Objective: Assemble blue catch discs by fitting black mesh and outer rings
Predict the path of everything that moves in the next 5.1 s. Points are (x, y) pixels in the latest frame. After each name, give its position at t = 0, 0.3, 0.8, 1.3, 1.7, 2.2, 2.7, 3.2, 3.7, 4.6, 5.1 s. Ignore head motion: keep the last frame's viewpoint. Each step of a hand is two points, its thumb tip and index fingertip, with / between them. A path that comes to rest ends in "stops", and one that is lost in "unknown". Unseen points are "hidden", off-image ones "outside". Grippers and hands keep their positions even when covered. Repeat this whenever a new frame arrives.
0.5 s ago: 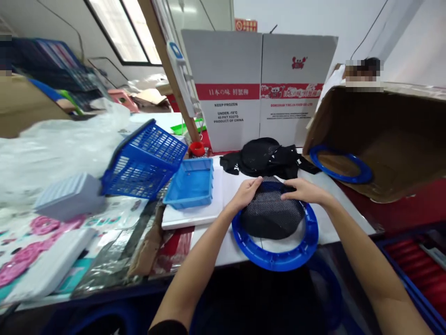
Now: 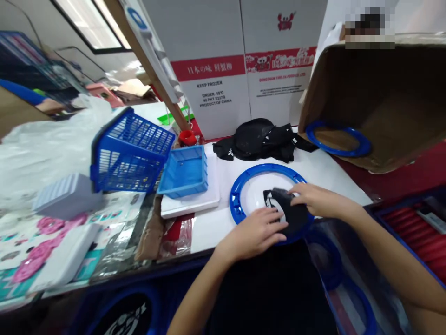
blue plastic ring: (270, 203) (270, 203) (270, 203) (270, 213) (266, 198) (272, 215) (273, 218) (271, 215) stops
black Throw Ball mesh: (287, 212) (295, 213) (289, 221) (272, 233) (262, 218) (263, 206) (264, 207) (265, 211) (264, 205) (270, 207) (267, 208)
left hand: (284, 234)/(289, 224) (283, 218)/(280, 203) (275, 214)/(279, 215) (271, 212)/(286, 205) (262, 196)/(269, 198) (265, 190)/(266, 185) (266, 191)/(265, 190) (267, 195)/(273, 194) (264, 193)/(257, 188) (255, 198)/(265, 179) (263, 198)/(265, 190)
right hand: (299, 199)/(288, 205) (319, 202)/(301, 204) (321, 220)/(305, 220) (286, 259)/(290, 259) (277, 181)/(273, 180) (287, 196)/(289, 198) (284, 181)/(284, 184) (266, 189)/(269, 194) (264, 188)/(269, 187) (279, 194)/(262, 181) (273, 190)/(261, 180)

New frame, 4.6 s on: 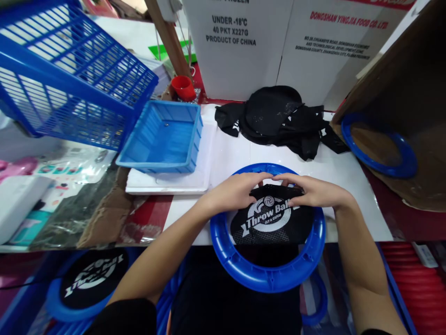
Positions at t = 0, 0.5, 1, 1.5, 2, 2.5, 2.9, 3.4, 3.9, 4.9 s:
black Throw Ball mesh: (270, 216) (265, 217) (267, 219) (266, 225) (261, 217) (265, 217) (261, 212) stops
left hand: (254, 198)/(274, 178) (265, 201)/(268, 191) (253, 203)/(275, 216) (262, 194)/(276, 181) (253, 179)/(255, 180) (258, 190)/(264, 171) (260, 188)/(270, 170) (264, 210)/(260, 201) (267, 182)/(269, 178) (262, 170)/(265, 172)
right hand: (286, 203)/(269, 180) (281, 199)/(267, 178) (282, 201)/(269, 177) (282, 199)/(271, 185) (271, 177)/(269, 182) (278, 185)/(272, 188) (283, 180)/(279, 184) (280, 174)/(278, 180) (278, 183)/(276, 188) (280, 172)/(278, 173)

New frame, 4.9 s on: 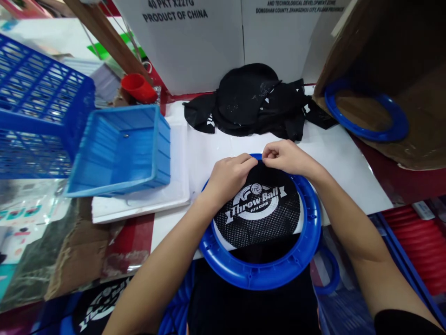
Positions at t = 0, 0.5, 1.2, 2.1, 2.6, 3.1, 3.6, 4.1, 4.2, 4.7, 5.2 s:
blue plastic ring: (259, 221) (260, 221) (260, 221) (261, 221) (259, 221) (260, 221) (262, 222) (256, 216) (255, 214) (259, 189) (258, 192)
black Throw Ball mesh: (257, 205) (257, 205) (258, 204) (258, 205) (257, 205) (257, 204) (260, 204) (252, 201) (252, 199) (255, 177) (256, 183)
left hand: (247, 164)/(253, 165) (248, 166)/(257, 163) (247, 167)/(257, 165) (243, 166)/(257, 163) (243, 168)/(253, 168) (243, 168)/(254, 167) (254, 183)/(262, 171) (255, 227)/(264, 228) (254, 226)/(264, 224) (269, 204)/(270, 198) (268, 216)/(277, 211)
right hand: (267, 162)/(265, 164) (270, 164)/(267, 165) (270, 163)/(268, 164) (269, 162)/(267, 165) (268, 162)/(265, 165) (268, 163)/(265, 164) (287, 187)/(279, 188) (279, 238)/(272, 224) (275, 227)/(271, 213) (286, 203)/(276, 199) (290, 211)/(285, 214)

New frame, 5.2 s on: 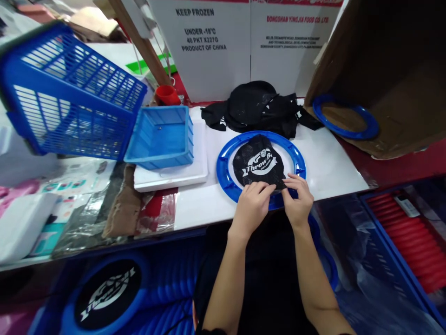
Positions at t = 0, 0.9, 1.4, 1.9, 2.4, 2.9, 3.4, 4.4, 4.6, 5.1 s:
blue plastic ring: (261, 171) (257, 173) (261, 175) (260, 174) (260, 173) (260, 173) (260, 173) (271, 190) (274, 204) (262, 205)
black Throw Ball mesh: (259, 164) (256, 170) (258, 171) (258, 171) (259, 170) (258, 170) (259, 170) (269, 189) (270, 202) (260, 194)
left hand: (268, 190)/(276, 186) (257, 204)/(264, 206) (260, 206)/(264, 209) (261, 204)/(263, 206) (264, 212)/(267, 213) (270, 206)/(275, 203) (269, 205)/(275, 203) (246, 182)/(245, 180) (246, 184)/(247, 184) (245, 167)/(248, 168)
right hand: (285, 185)/(281, 186) (277, 200)/(272, 205) (279, 204)/(274, 209) (281, 205)/(275, 210) (283, 205)/(277, 211) (283, 206)/(277, 211) (286, 205)/(278, 209) unknown

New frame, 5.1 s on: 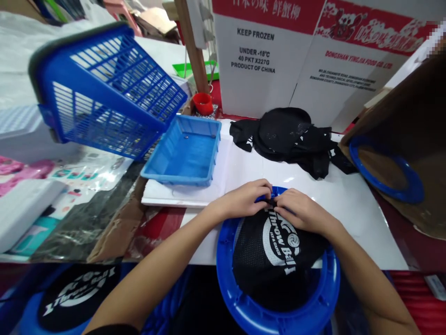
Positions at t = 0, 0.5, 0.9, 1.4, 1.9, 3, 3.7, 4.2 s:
blue plastic ring: (278, 263) (276, 263) (274, 262) (275, 259) (274, 259) (274, 256) stops
black Throw Ball mesh: (277, 246) (277, 244) (275, 242) (275, 240) (275, 237) stops
left hand: (265, 203)/(269, 206) (264, 198)/(267, 201) (260, 192)/(263, 198) stops
right hand: (274, 210)/(275, 214) (275, 198)/(274, 199) (273, 192)/(271, 196) (274, 191)/(273, 196) (273, 191)/(273, 196) (271, 188)/(268, 192) stops

